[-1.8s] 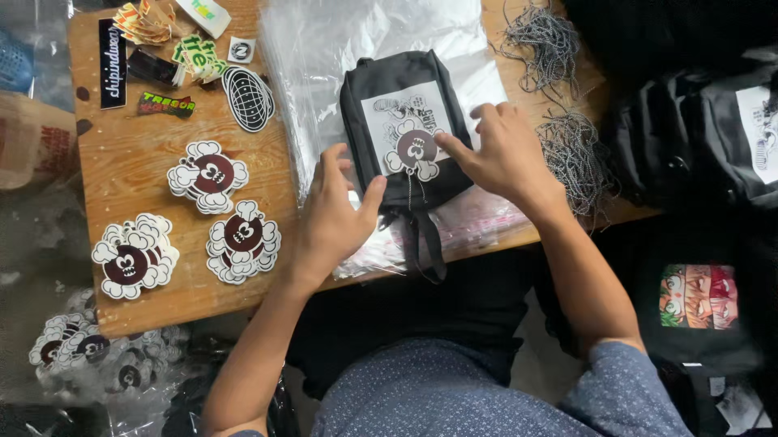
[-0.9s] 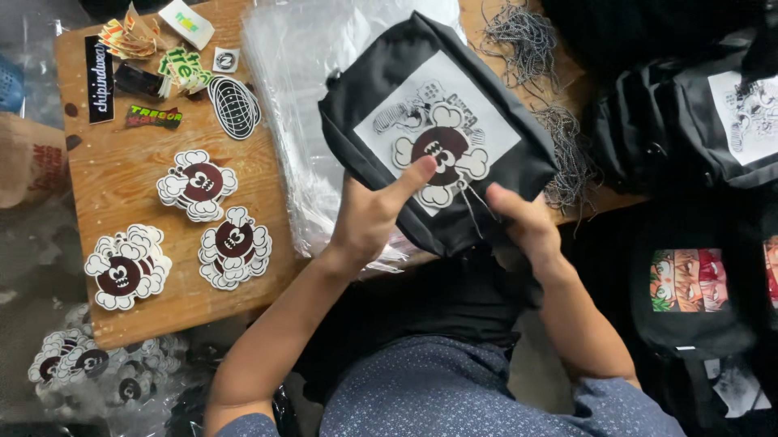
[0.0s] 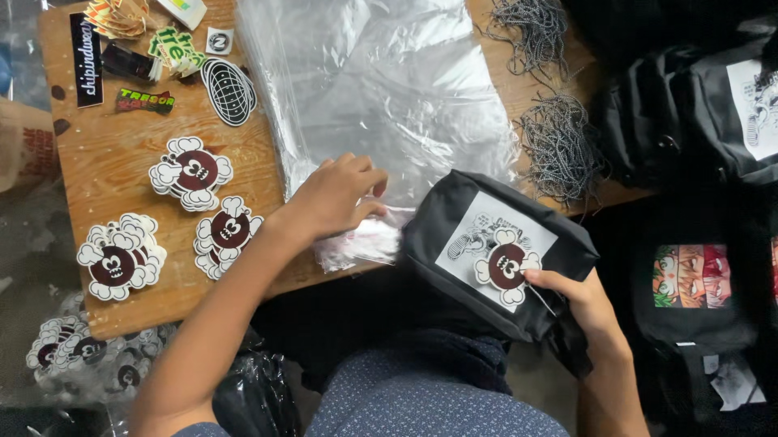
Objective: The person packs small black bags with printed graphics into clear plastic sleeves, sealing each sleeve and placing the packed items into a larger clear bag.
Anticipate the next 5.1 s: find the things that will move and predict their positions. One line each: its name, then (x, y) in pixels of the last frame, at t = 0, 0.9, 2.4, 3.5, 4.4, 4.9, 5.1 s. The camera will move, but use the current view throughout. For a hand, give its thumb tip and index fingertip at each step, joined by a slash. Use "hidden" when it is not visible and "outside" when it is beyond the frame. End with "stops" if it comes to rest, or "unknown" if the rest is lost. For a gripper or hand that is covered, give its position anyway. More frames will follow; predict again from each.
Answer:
black pouch with white graphic panel: (496, 255) (502, 228) (429, 105) (392, 64) (419, 89) (413, 86) (406, 87)
skull and crossbones hang tag: (507, 266) (514, 236) (421, 123) (410, 94) (412, 109) (401, 107) (399, 118)
clear plastic sleeve: (379, 107) (385, 110) (389, 105) (380, 103) (393, 121) stops
left hand: (384, 210)/(376, 194) (401, 175)/(389, 176) (406, 180)/(413, 158) (385, 199)/(440, 167) (372, 243)/(415, 223) (349, 227)/(392, 210) (342, 232)/(385, 215)
right hand: (516, 267)/(527, 248) (525, 245)/(536, 215) (445, 128)/(452, 122) (445, 96)/(435, 97) (431, 126)/(438, 126) (454, 148)/(465, 146) (466, 160)/(452, 139)

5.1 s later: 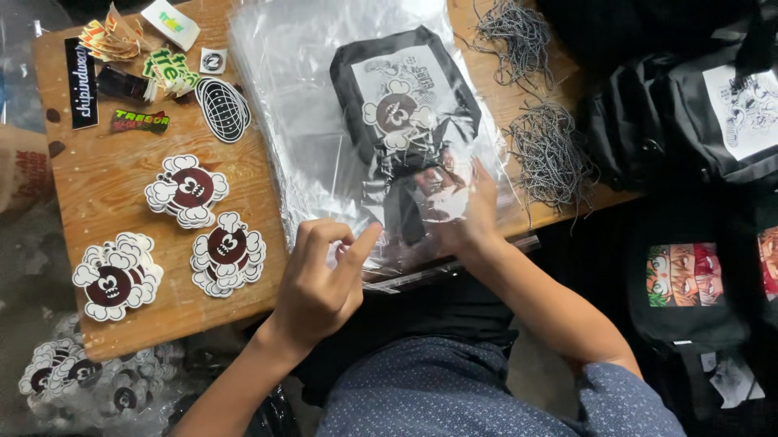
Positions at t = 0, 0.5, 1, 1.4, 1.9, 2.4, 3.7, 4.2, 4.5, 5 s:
small black sticker with red and green mark: hidden hidden hidden hidden hidden (85, 75) (322, 138) (462, 213) (501, 240) (439, 269)
left hand: (335, 247)/(377, 230) (314, 251)/(346, 228) (328, 303)/(332, 242) (335, 321)/(340, 257) (171, 154)/(178, 159) (85, 103)/(92, 106) (288, 134)/(292, 146) (427, 205)/(432, 212) (419, 277)/(407, 236) (400, 232)/(394, 234)
right hand: (456, 172)/(441, 151) (397, 235)/(460, 161) (482, 266)/(473, 225) (496, 251)/(479, 235) (256, 143)/(262, 142) (155, 80)/(148, 93) (361, 144)/(352, 123) (501, 219)/(503, 208) (529, 258)/(537, 242) (463, 298)/(461, 280)

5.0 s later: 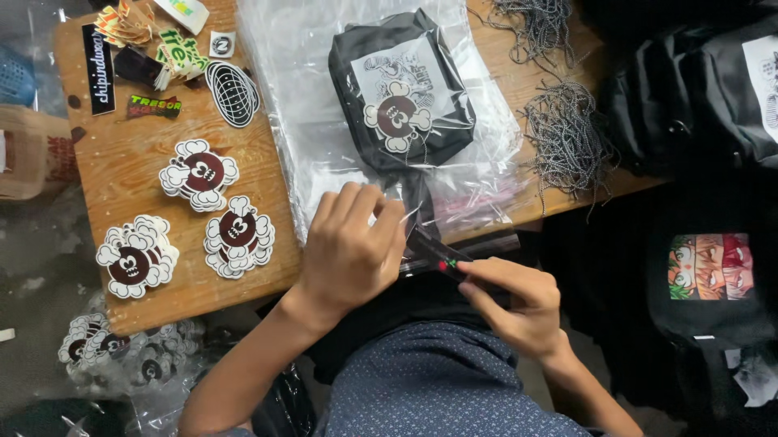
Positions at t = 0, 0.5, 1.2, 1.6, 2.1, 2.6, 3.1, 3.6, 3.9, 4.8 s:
black pouch with white graphic panel: (401, 90) (401, 90) (401, 90) (401, 90) (401, 90) (411, 109) (414, 115) (409, 110) stops
skull and crossbones hang tag: (396, 117) (396, 117) (396, 117) (396, 117) (396, 117) (405, 136) (410, 140) (405, 134) stops
clear plastic sleeve: (383, 121) (381, 114) (379, 111) (385, 119) (386, 128) (389, 144) (390, 139) (377, 101) stops
small black sticker with red and green mark: (438, 255) (402, 155) (409, 122) hidden hidden hidden hidden hidden hidden hidden
left hand: (397, 217)/(391, 219) (411, 192)/(402, 201) (396, 209)/(401, 213) (373, 272)/(379, 240) (334, 269)/(358, 223) (333, 280)/(347, 249) (339, 267)/(361, 231) (302, 171)/(318, 192) (294, 158)/(297, 180) (276, 141)/(281, 175)
right hand: (461, 284)/(459, 266) (405, 230)/(393, 181) (385, 202)/(404, 150) (456, 279)/(442, 265) (489, 217)/(465, 190) (517, 233)/(476, 201) (503, 219)/(466, 187) (476, 128)/(474, 150) (462, 112)/(474, 133) (462, 102)/(478, 139)

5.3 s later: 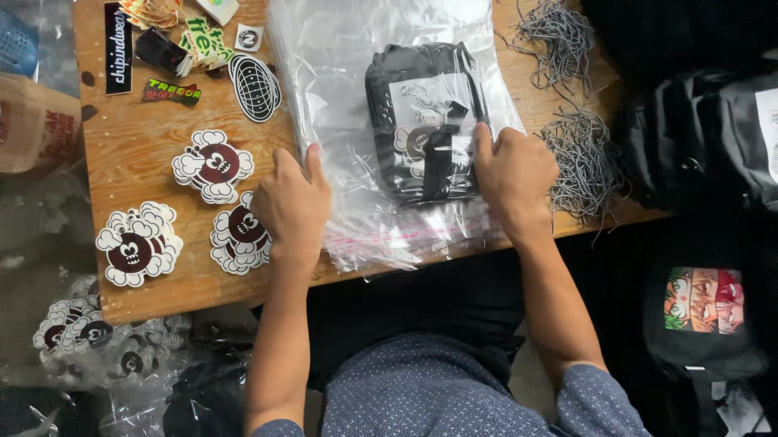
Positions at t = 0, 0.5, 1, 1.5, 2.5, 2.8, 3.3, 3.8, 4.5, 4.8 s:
black pouch with white graphic panel: (428, 123) (427, 120) (430, 119) (434, 105) (485, 49) (246, 251) outside outside outside outside
clear plastic sleeve: (395, 109) (394, 109) (399, 109) (400, 99) (460, 57) (198, 285) outside outside outside outside
left hand: (313, 150)/(295, 173) (276, 131)/(265, 133) (396, 204)/(421, 151) (407, 195)/(420, 133) (314, 70)/(301, 25) (137, 307)/(110, 260) outside outside outside outside
right hand: (477, 126)/(497, 160) (479, 124)/(493, 161) (481, 124)/(491, 163) (435, 172)/(474, 115) outside (401, 181)/(348, 155) outside/(95, 423) outside/(147, 422) outside outside/(138, 436)

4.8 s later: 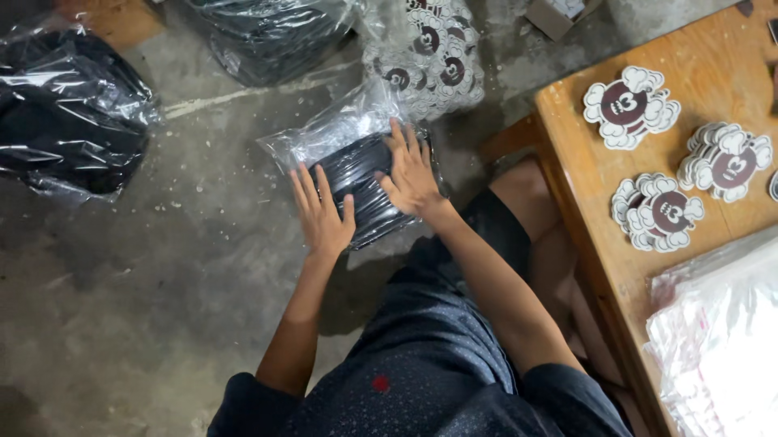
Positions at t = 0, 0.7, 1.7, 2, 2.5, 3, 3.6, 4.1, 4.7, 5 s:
black pouch with white graphic panel: (367, 188) (688, 286) stops
clear plastic sleeve: (356, 164) (649, 249) stops
left hand: (349, 197)/(318, 167) (737, 350)/(762, 336) outside outside outside outside outside outside outside outside
right hand: (374, 173)/(383, 139) (758, 397)/outside outside outside outside outside outside outside outside outside

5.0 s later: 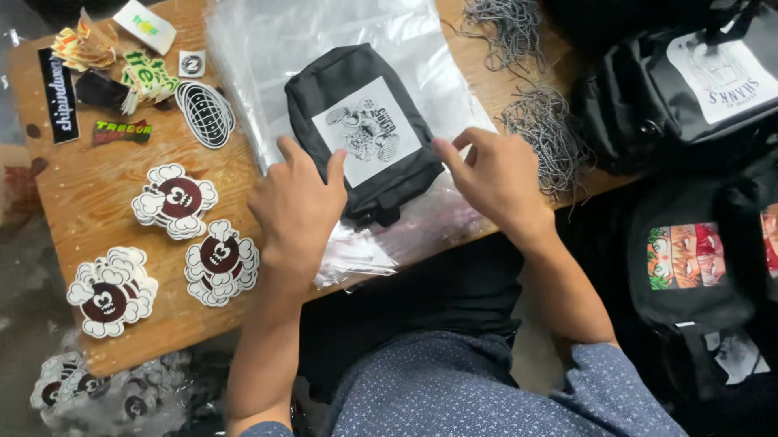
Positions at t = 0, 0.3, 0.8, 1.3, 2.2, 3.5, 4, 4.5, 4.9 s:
thin gray string: hidden hidden hidden hidden hidden (412, 194) (408, 200) (404, 208) (454, 176)
skull and crossbones hang tag: (176, 198) (176, 198) (176, 198) (176, 198) (178, 198) (396, 189) (391, 195) (385, 210) (407, 195)
left hand: (341, 155)/(299, 159) (436, 136)/(419, 130) (452, 107)/(441, 106) (418, 135)/(419, 134) (121, 297)/(129, 296) (388, 205)/(397, 175) (375, 212)/(384, 182) (364, 219)/(384, 192) (387, 213)/(402, 187)
right hand: (436, 142)/(457, 145) (520, 48)/(516, 47) outside outside (172, 196)/(194, 175) (415, 196)/(409, 201) (406, 216)/(413, 172) (410, 214)/(398, 209) (491, 137)/(490, 131)

